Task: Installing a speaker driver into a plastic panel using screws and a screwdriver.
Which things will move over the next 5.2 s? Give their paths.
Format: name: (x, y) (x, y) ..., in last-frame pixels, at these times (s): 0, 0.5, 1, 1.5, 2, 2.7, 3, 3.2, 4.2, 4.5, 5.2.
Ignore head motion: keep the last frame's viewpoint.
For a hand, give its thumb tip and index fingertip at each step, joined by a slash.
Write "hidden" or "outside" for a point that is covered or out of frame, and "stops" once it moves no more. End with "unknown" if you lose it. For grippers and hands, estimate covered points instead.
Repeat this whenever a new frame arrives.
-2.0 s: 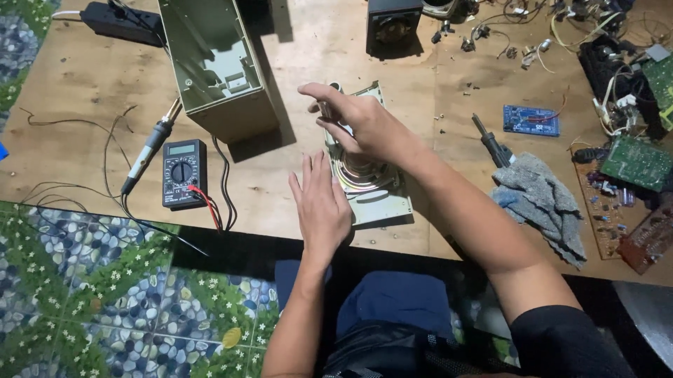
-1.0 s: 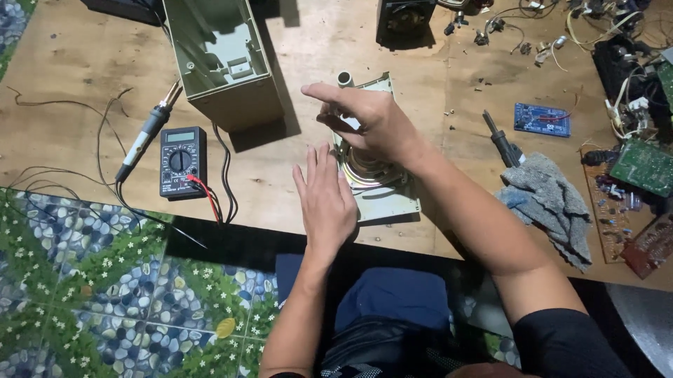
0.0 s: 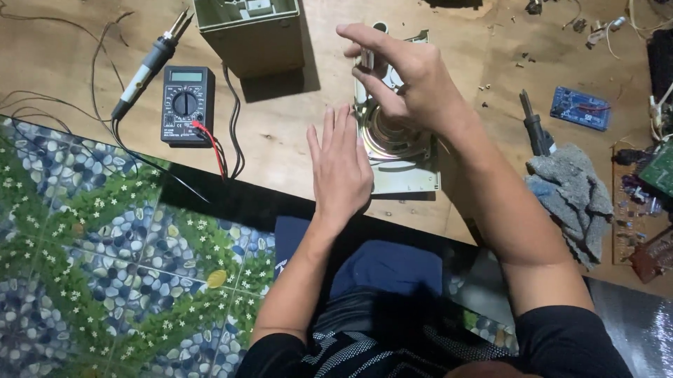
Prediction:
slim metal screwdriver: (366, 61) (365, 61) (376, 61) (373, 65) (369, 65) (375, 64) (379, 63) (378, 59) (376, 70) stops
left hand: (359, 143)/(353, 116) (357, 141)/(352, 113) (365, 139)/(356, 109) (365, 132)/(358, 99) stops
right hand: (363, 78)/(344, 32) (368, 77)/(342, 27) (367, 74)/(350, 20) (378, 81)/(350, 21) (356, 71)/(346, 24) (364, 62)/(355, 17) (361, 62)/(348, 23) (363, 62)/(349, 14) (360, 69)/(346, 26) (362, 66)/(349, 16) (357, 69)/(344, 29)

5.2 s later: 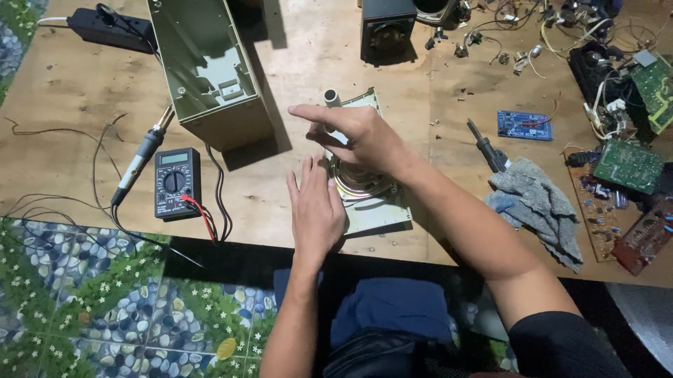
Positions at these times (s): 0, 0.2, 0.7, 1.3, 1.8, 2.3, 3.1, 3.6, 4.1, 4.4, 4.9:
left hand: (330, 181)/(325, 154) (331, 181)/(325, 155) (331, 183)/(326, 157) (331, 184)/(327, 160) (328, 189)/(322, 166) (328, 190)/(319, 164) stops
right hand: (311, 135)/(291, 109) (311, 132)/(294, 101) (313, 134)/(292, 105) (312, 137)/(287, 107) (317, 145)/(287, 113) (314, 146)/(287, 116) (318, 140)/(287, 114) (310, 141)/(287, 114) (318, 143)/(291, 122) (303, 142)/(285, 122) (308, 134)/(301, 121)

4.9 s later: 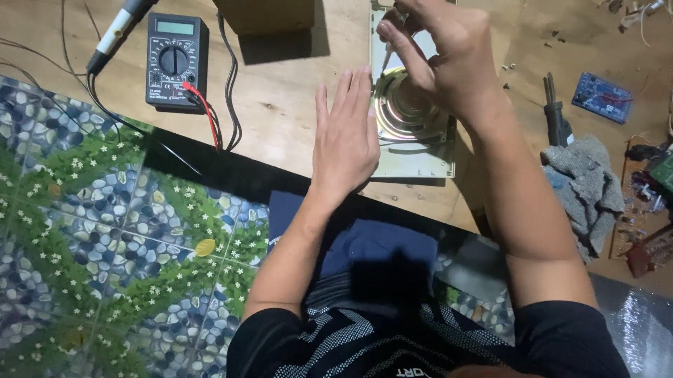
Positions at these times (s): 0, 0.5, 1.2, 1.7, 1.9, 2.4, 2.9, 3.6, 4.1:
slim metal screwdriver: (392, 40) (390, 46) (391, 51) (390, 52) (389, 52) (390, 53) (389, 57) (385, 57) (383, 47)
left hand: (371, 117)/(364, 72) (373, 116)/(364, 73) (379, 119)/(362, 74) (403, 149)/(360, 77) (408, 144)/(362, 76) (408, 142)/(360, 77) (407, 144)/(361, 78) (406, 145)/(361, 78) (405, 144)/(367, 109)
right hand: (384, 25)/(387, 0) (387, 22)/(395, 14) (388, 25)/(400, 24) (388, 27)/(399, 21) (387, 27)/(399, 22) (387, 28)/(400, 23) (384, 37)/(394, 26) (372, 43)/(380, 40) (363, 44)/(371, 29)

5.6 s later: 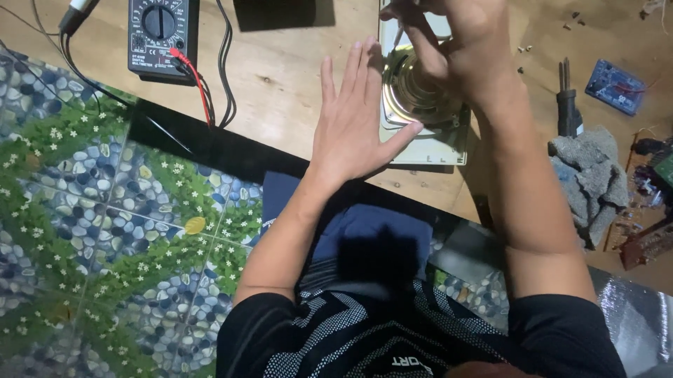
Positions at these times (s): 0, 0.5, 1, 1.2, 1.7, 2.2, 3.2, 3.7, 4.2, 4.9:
left hand: (418, 123)/(374, 61) (418, 123)/(372, 49) (419, 121)/(374, 51) (418, 122)/(376, 54) (420, 119)/(371, 48) (420, 120)/(374, 54) (420, 118)/(371, 46) (421, 119)/(371, 47) (422, 120)/(372, 48) (419, 118)/(374, 54)
right hand: (405, 16)/outside (408, 10)/outside (411, 9)/outside (392, 12)/outside outside/(404, 0) (404, 13)/outside (403, 1)/outside (395, 3)/outside unknown

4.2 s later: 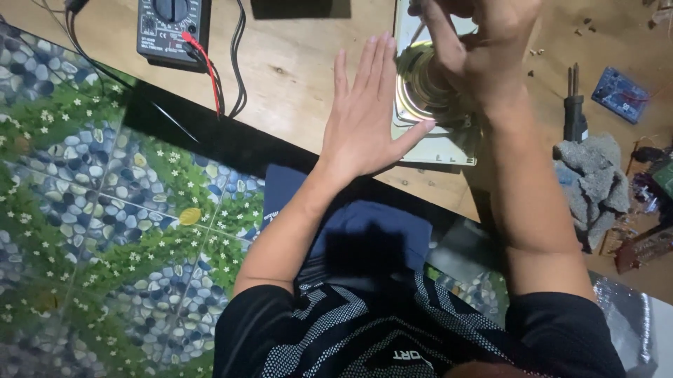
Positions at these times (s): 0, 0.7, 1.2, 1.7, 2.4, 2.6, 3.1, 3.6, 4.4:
slim metal screwdriver: (417, 27) (412, 28) hidden hidden hidden hidden (518, 29) (474, 34) (414, 40)
left hand: (432, 119)/(387, 42) (428, 117)/(388, 49) (423, 122)/(385, 54) (422, 132)/(386, 59) (416, 135)/(385, 63) (417, 132)/(395, 61) (415, 126)/(411, 72) stops

